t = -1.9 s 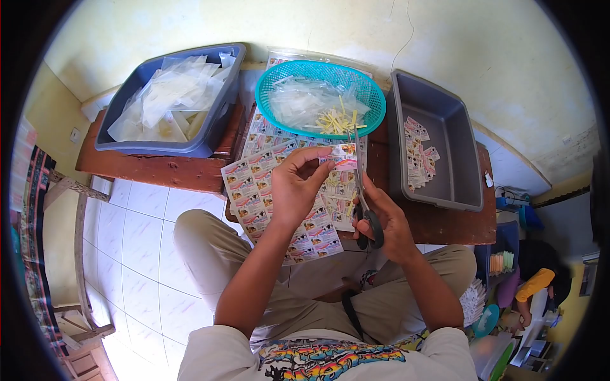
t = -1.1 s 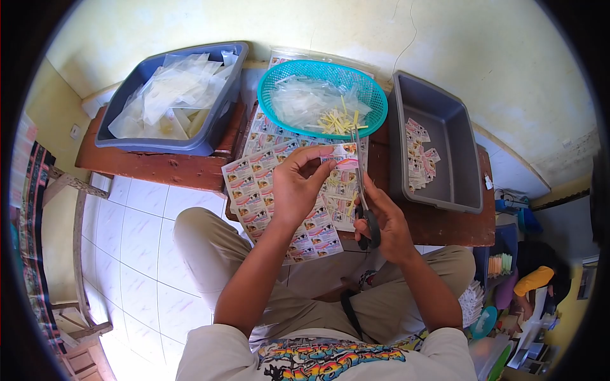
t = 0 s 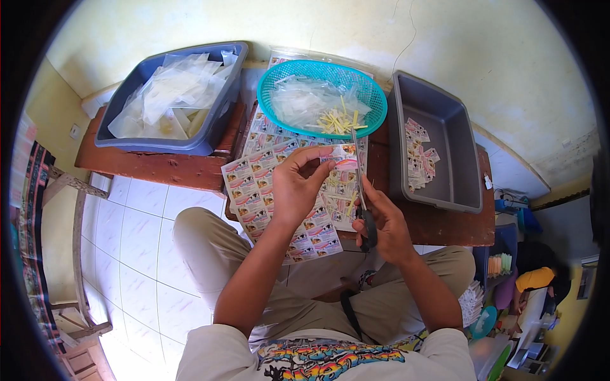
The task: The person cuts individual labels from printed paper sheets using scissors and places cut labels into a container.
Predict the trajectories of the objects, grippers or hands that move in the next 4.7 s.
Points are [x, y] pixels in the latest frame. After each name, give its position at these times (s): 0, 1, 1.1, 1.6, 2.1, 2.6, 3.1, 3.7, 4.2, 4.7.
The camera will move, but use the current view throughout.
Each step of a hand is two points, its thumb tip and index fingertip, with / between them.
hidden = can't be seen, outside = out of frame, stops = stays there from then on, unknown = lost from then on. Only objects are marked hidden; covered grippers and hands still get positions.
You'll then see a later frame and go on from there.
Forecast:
small printed label: [339, 157] [337, 158] [337, 158] [337, 162] [346, 175] [352, 159] [340, 156] [347, 157] [334, 151] [335, 147]
left hand: [331, 164]/[329, 150] [329, 164]/[326, 148] [329, 164]/[326, 148] [328, 164]/[328, 148] [336, 175]/[340, 160] [340, 173]/[336, 149] [333, 170]/[331, 157] [339, 169]/[339, 157] [329, 164]/[328, 152] [329, 160]/[328, 149]
right hand: [350, 226]/[361, 175] [357, 223]/[356, 190] [357, 223]/[355, 189] [353, 221]/[353, 189] [359, 179]/[357, 172] [361, 170]/[360, 168] [358, 191]/[361, 175] [352, 222]/[360, 191] [353, 227]/[361, 190] [351, 233]/[358, 182]

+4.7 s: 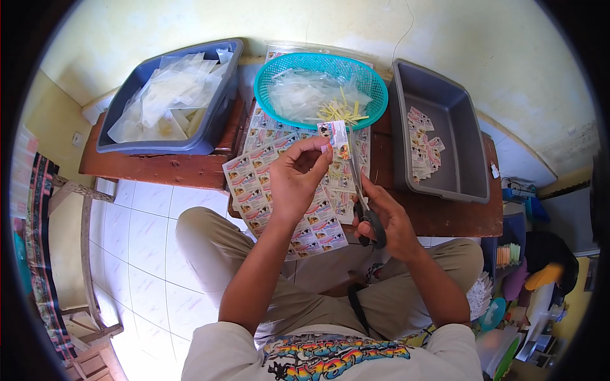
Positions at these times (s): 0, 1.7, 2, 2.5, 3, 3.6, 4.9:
small printed label: [334, 140] hidden [341, 146] [342, 148] [342, 148] [345, 150] [346, 153]

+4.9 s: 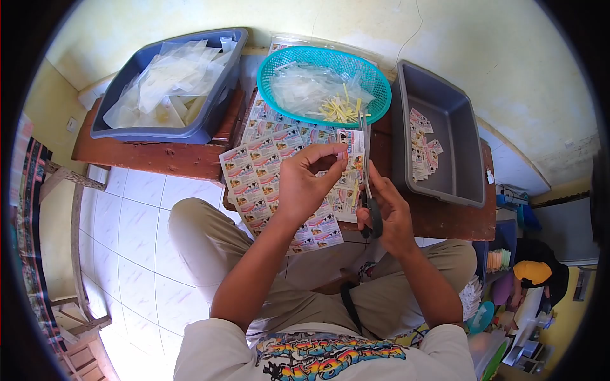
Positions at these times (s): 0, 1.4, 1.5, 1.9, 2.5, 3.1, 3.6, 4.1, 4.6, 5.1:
small printed label: [350, 150] [350, 151] [351, 151] [352, 152] [347, 146] [347, 147] [375, 144] [434, 141] [441, 138] [437, 144]
black-handled scissors: [367, 183] [368, 182] [368, 182] [368, 183] [357, 195] [351, 187] stops
left hand: [342, 162]/[343, 147] [344, 163]/[344, 148] [344, 164]/[345, 148] [345, 165]/[346, 148] [339, 161]/[339, 146] [338, 159]/[339, 145] [360, 140]/[366, 132] [419, 137]/[429, 138] [430, 150]/[441, 124] [431, 153]/[440, 133]
right hand: [353, 214]/[367, 164] [351, 211]/[367, 162] [351, 212]/[367, 162] [350, 212]/[368, 161] [350, 215]/[356, 174] [357, 211]/[351, 178] [387, 194]/[386, 169] [440, 149]/[438, 132] [446, 142]/[443, 133] [441, 148]/[439, 143]

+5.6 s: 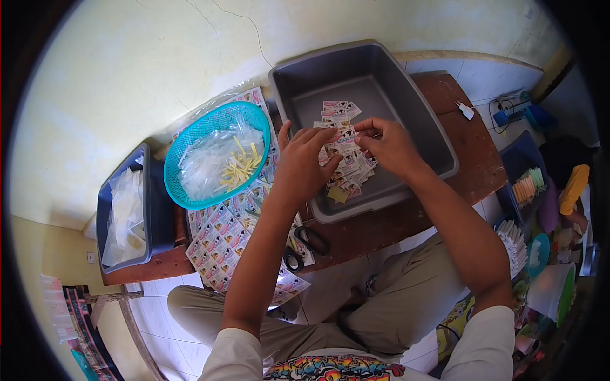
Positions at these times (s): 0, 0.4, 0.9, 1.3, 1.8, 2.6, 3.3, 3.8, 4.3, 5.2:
black-handled scissors: [292, 231] [292, 231] [292, 231] [292, 231] [292, 231] [292, 231] [292, 231] [292, 231] [283, 226] [279, 248]
printed label sheet: [246, 255] [246, 255] [246, 255] [246, 255] [246, 255] [240, 253] [232, 254] [228, 256] [232, 249] [229, 247]
left hand: [338, 157]/[336, 132] [338, 158]/[334, 131] [317, 161]/[308, 142] [242, 223]/[229, 209] [219, 261]/[208, 250] [234, 261]/[220, 248] [225, 253]/[209, 243] [223, 255]/[205, 247] [224, 258]/[203, 249] [235, 262]/[209, 252]
right hand: [355, 138]/[354, 130] [356, 143]/[357, 132] [338, 138]/[335, 122] [263, 197]/[253, 177] [235, 256]/[223, 240] [253, 270]/[239, 257] [236, 257]/[223, 243] [248, 263]/[229, 249] [293, 262]/[281, 242] [289, 282]/[271, 254]

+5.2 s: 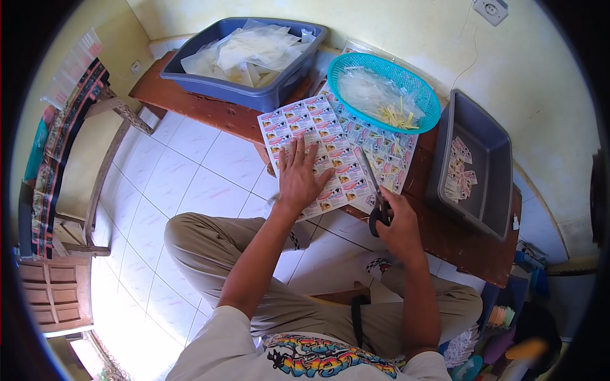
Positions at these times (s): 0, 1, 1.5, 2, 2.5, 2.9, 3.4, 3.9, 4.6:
black-handled scissors: [376, 190] [371, 234] [374, 243] [369, 236] [365, 222] stops
left hand: [329, 170]/[314, 144] [334, 211]/[329, 164] unknown
right hand: [376, 219]/[384, 187] [366, 255]/[371, 224] [372, 270]/[374, 239] [366, 260]/[368, 228] [361, 244]/[364, 213] stops

